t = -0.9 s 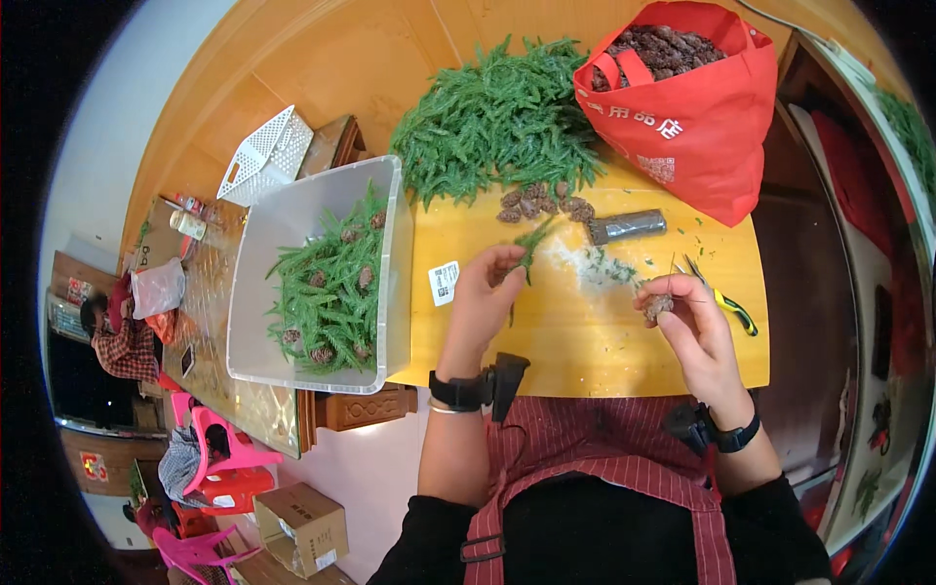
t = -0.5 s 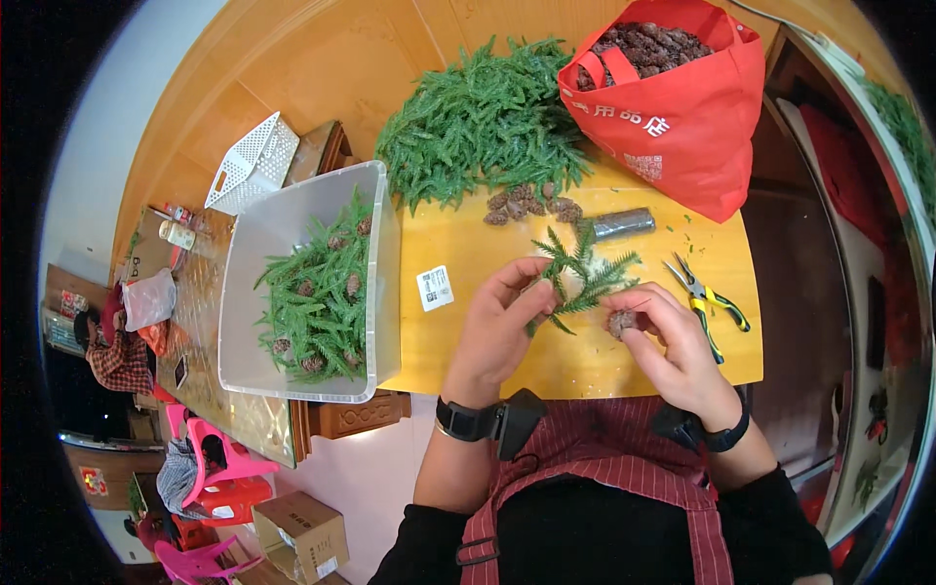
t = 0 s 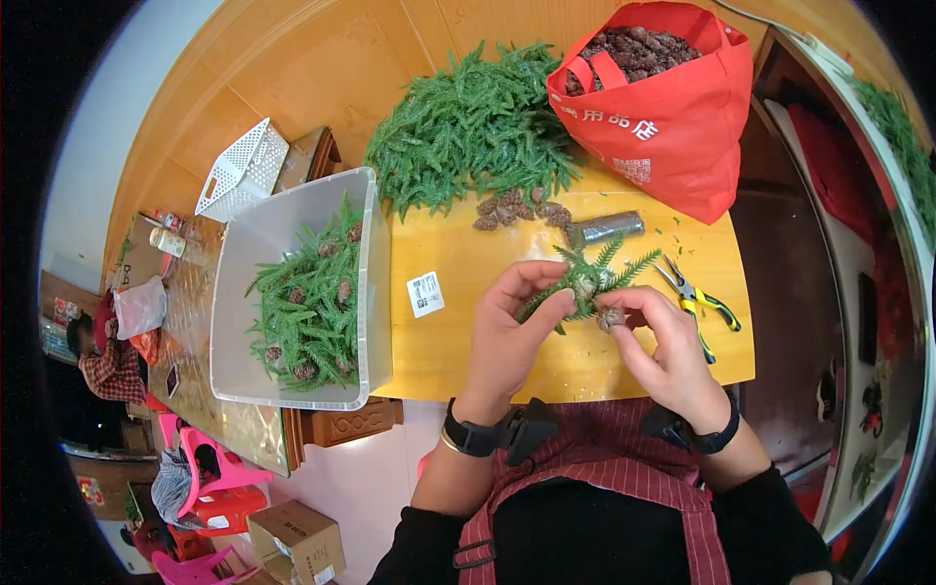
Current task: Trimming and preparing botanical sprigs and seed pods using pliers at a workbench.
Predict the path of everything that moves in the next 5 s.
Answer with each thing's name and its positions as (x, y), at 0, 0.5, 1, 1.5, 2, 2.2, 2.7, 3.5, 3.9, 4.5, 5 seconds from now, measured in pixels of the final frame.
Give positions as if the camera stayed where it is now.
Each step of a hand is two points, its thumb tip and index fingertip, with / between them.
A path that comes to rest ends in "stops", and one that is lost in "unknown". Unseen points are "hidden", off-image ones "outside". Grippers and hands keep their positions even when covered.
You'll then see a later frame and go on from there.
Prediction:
green fir sprig: (588, 284) (594, 283) (597, 286) (598, 289) (599, 291) (600, 295) (610, 311) (611, 337) stops
small brown pine cone: (611, 317) (616, 308) (615, 307) (617, 303) (612, 302) (613, 306) (621, 329) (622, 348) (620, 344) hidden hidden
left hand: (566, 294)/(562, 272) (568, 293)/(567, 278) (581, 300)/(579, 287) (583, 298)/(583, 285) (590, 307)/(587, 284) (599, 320)/(589, 289) (610, 339)/(593, 302) unknown
right hand: (622, 328)/(613, 302) (623, 320)/(622, 296) (621, 319)/(624, 293) (621, 314)/(634, 292) (617, 314)/(631, 298) (616, 322)/(637, 304) (610, 353)/(655, 332) (628, 330)/(622, 282) (642, 315)/(637, 293) (630, 346)/(649, 329) (635, 340)/(631, 311)

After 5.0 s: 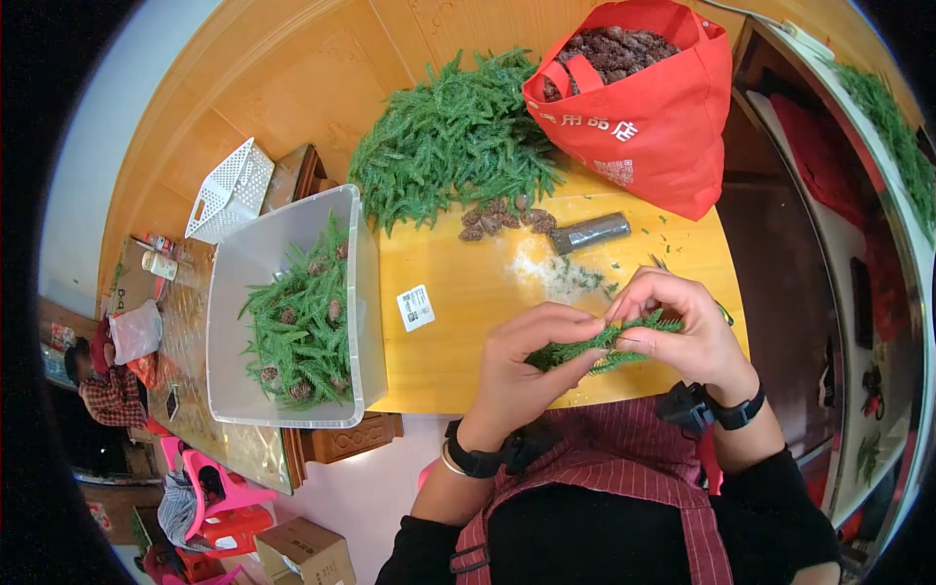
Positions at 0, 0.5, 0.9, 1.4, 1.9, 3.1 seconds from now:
green fir sprig: (605, 341) (604, 340) (608, 336) (593, 337) (591, 342) (598, 360)
left hand: (594, 357)/(598, 327) (603, 359)/(600, 333) (603, 350)/(601, 331) (596, 346)/(589, 329) (587, 357)/(579, 334) (583, 360)/(583, 337)
right hand: (623, 345)/(618, 316) (617, 343)/(625, 322) (612, 336)/(629, 328) (609, 333)/(624, 328) (619, 343)/(611, 319) (673, 318)/(686, 281)

